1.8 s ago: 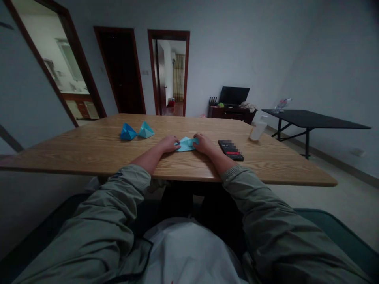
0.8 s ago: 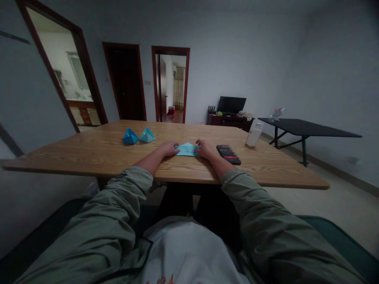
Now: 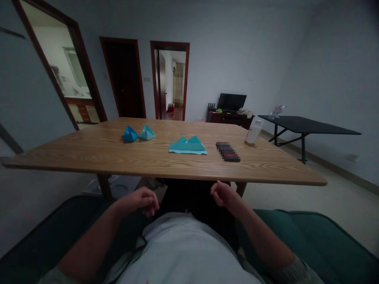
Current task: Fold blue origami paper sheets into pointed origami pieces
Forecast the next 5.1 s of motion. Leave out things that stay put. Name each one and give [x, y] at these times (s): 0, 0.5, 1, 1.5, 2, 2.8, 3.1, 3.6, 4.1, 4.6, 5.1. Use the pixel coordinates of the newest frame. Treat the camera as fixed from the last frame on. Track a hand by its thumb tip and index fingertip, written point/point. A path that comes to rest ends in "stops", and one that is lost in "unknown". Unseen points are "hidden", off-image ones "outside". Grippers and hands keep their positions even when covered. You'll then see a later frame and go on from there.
left hand: [154, 193]/[157, 201] [134, 166]/[130, 180] unknown
right hand: [219, 179]/[214, 190] [235, 172]/[239, 181] [235, 172]/[236, 183] [199, 148]/[200, 151] [191, 143]/[192, 140] [192, 148]/[192, 140] [196, 148]/[193, 146] [198, 145]/[193, 143] stops

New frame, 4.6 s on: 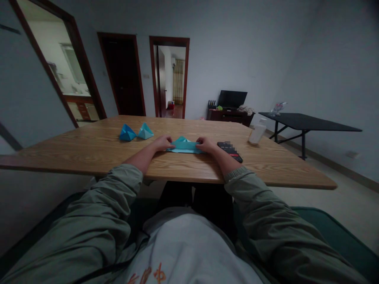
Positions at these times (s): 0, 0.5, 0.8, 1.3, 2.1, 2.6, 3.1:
left hand: [175, 147]/[171, 144] [175, 145]/[173, 143] [174, 143]/[174, 143] [178, 144]/[178, 144] [183, 145]/[184, 144] [177, 144]/[180, 143] [175, 147]/[177, 147]

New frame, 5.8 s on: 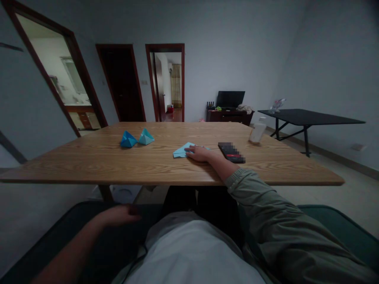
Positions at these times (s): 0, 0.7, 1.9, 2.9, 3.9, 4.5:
dark blue origami piece: [127, 140] [128, 137] [137, 145] stops
light blue origami piece: [145, 138] [145, 138] [148, 139] [153, 141] stops
left hand: [143, 215]/[141, 216] [138, 138]/[131, 130] [146, 141]/[145, 137] [182, 152]/[185, 150] [176, 151]/[177, 148] [173, 147]/[174, 140]
right hand: [186, 154]/[184, 149] [186, 154]/[184, 149] [186, 154]/[185, 150] [188, 154]/[189, 150] [197, 148]/[199, 145] [196, 144]/[197, 140]

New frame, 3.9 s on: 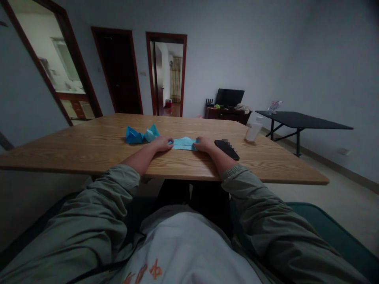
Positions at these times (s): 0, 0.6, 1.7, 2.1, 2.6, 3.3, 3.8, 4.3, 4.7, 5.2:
light blue paper sheet: [184, 144] [183, 138] [184, 134] [184, 135] [184, 135] [182, 132] stops
left hand: [173, 145]/[174, 143] [170, 141]/[171, 134] [170, 136]/[170, 135] [171, 136]/[171, 133] [169, 132]/[170, 129] [167, 130]/[166, 128] stops
right hand: [194, 144]/[196, 141] [193, 139]/[195, 136] [197, 134]/[197, 133] [197, 135]/[196, 133] [197, 134]/[197, 133] [195, 131]/[198, 132] [193, 134]/[198, 134] [194, 133]/[195, 134] [195, 131]/[193, 135] [195, 130]/[196, 126]

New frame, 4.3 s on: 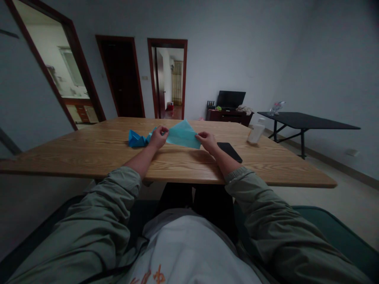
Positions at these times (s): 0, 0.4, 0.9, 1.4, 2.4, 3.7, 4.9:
light blue paper sheet: [184, 135] [184, 135] [184, 134] [184, 130] [187, 144] stops
left hand: [168, 133]/[167, 132] [169, 132]/[168, 130] [167, 131]/[166, 130] [186, 134]/[187, 134] [175, 143]/[175, 139] [173, 144]/[171, 142] [173, 145]/[171, 142]
right hand: [195, 136]/[196, 136] [196, 134]/[195, 137] [197, 133]/[198, 129] [183, 140]/[183, 135] [196, 142]/[196, 144] [200, 147]/[197, 145] [202, 144]/[202, 141]

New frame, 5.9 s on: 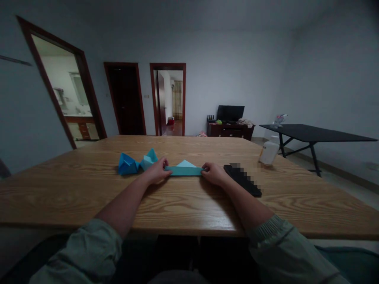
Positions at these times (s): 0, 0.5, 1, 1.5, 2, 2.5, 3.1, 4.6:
left hand: [171, 173]/[167, 168] [170, 172]/[167, 168] [169, 172]/[166, 167] [170, 171]/[169, 173] [170, 172]/[171, 170] [171, 174]/[171, 173] [174, 183]/[173, 177] [186, 165]/[176, 147]
right hand: [203, 174]/[202, 172] [202, 174]/[201, 174] [202, 175]/[201, 174] [200, 173]/[201, 173] [200, 173]/[201, 171] [201, 174]/[202, 174] [194, 179]/[193, 174] [191, 164]/[189, 162]

